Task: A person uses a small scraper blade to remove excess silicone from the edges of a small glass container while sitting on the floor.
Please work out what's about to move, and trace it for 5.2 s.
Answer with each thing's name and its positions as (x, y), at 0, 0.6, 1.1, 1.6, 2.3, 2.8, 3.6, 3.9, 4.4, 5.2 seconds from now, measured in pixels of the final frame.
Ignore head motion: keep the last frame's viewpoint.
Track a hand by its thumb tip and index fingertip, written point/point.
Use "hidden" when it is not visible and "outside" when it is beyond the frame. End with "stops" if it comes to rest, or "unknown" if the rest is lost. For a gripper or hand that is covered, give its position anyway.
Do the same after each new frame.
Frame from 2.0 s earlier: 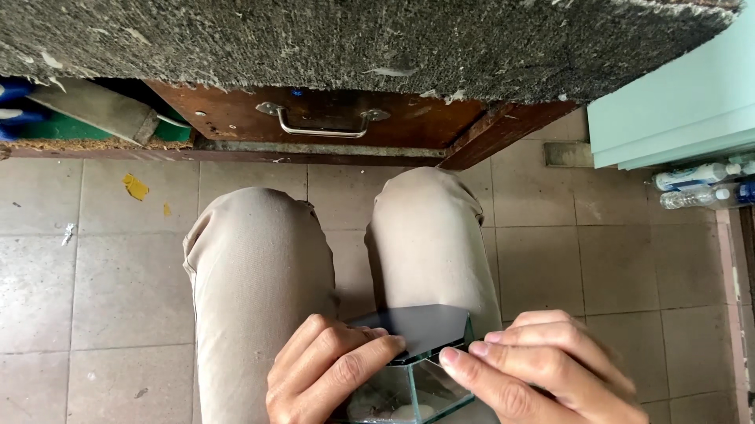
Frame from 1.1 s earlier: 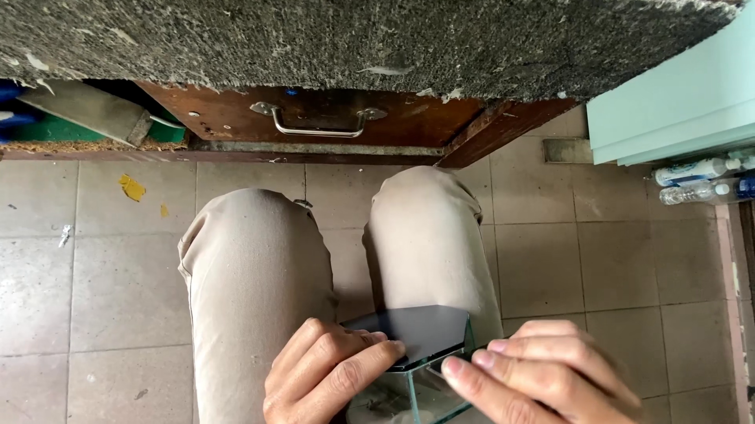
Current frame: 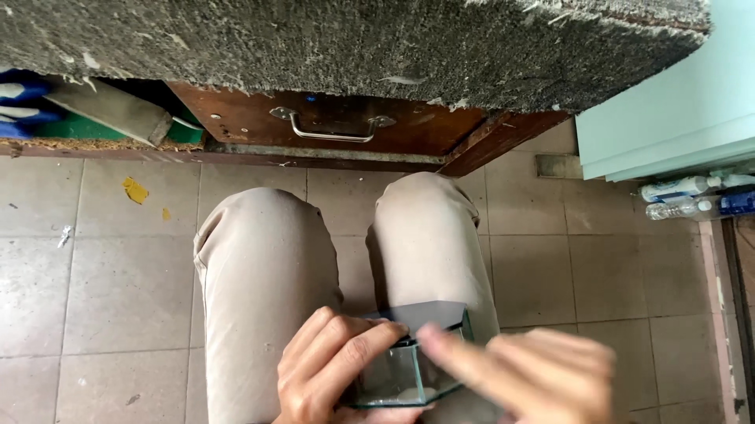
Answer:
octagonal glass container with mirror base: (407, 356) (397, 347) (401, 344) (400, 336) (405, 336) (406, 334) (403, 333) (402, 337) (390, 338) (403, 347)
small scraper blade: hidden hidden hidden (474, 359) (465, 357) (472, 369) (442, 380) (433, 398) (426, 335) hidden
left hand: (438, 399)/(404, 329) (426, 393)/(381, 319) (431, 381)/(389, 322) (430, 377)/(391, 323) (429, 382)/(392, 325) (428, 380)/(391, 324) (432, 373)/(392, 319) (432, 377)/(392, 322) (429, 378)/(390, 324) (428, 395)/(394, 327)
right hand: (449, 380)/(435, 333) (583, 353)/(537, 326) (513, 349)/(513, 367) (482, 368)/(478, 359) (476, 364)/(476, 367) (484, 389)/(486, 382) (454, 391)/(456, 387) (451, 398)/(454, 389) (441, 338)/(438, 332) (438, 312)/(431, 317)

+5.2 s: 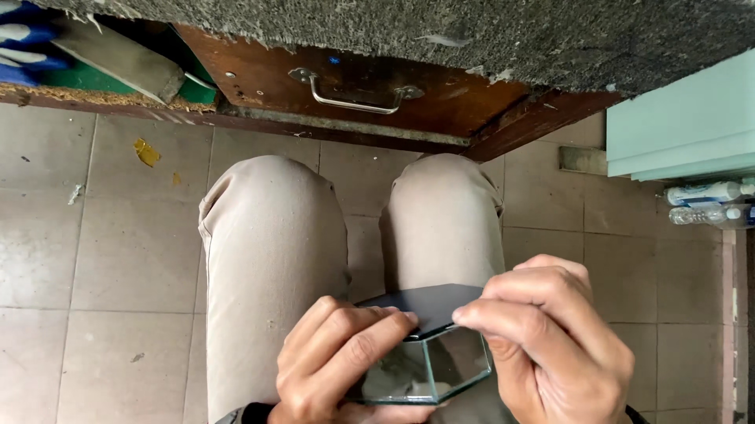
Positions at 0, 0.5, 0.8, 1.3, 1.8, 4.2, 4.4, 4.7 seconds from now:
octagonal glass container with mirror base: (422, 344) (419, 342) (419, 341) (424, 341) (426, 341) hidden (309, 173) outside
right hand: (466, 311)/(457, 316) (449, 322)/(439, 323) (449, 322)/(441, 324) (467, 315)/(457, 318) (482, 299)/(472, 304) unknown

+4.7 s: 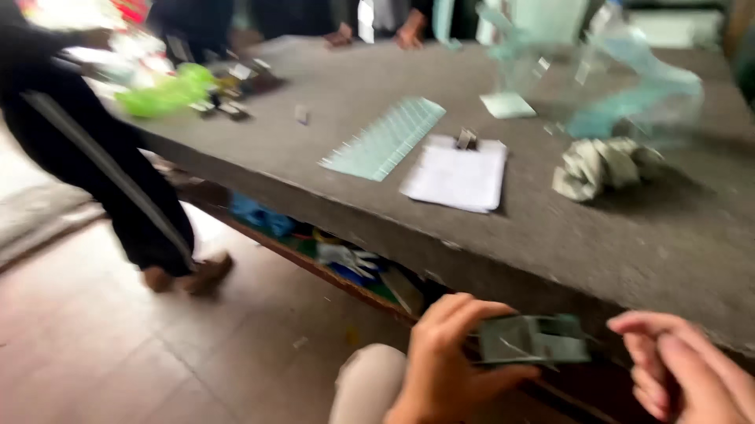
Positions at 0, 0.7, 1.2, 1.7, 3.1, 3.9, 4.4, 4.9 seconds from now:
octagonal glass container with mirror base: (533, 340) (575, 420) outside outside outside outside stops
left hand: (533, 373)/(511, 316) outside/(561, 394) outside outside outside outside stops
right hand: (666, 343)/(623, 330) outside outside outside outside outside outside outside

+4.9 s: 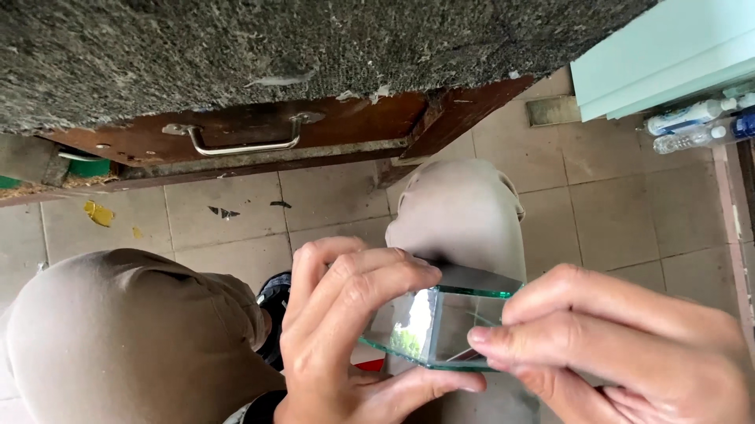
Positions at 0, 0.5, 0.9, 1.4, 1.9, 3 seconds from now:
octagonal glass container with mirror base: (439, 319) (441, 320) (438, 316) (444, 275) (141, 344) (418, 362)
small scraper blade: (466, 353) (475, 354) (528, 378) (671, 325) hidden hidden
left hand: (495, 384)/(434, 283) (493, 390)/(432, 285) (462, 350)/(446, 315) (305, 264)/(316, 198) (32, 294)/(115, 186) (330, 365)/(309, 333)
right hand: (506, 356)/(479, 348) (511, 356)/(488, 352) (540, 366)/(534, 357) (623, 385)/(623, 245) unknown

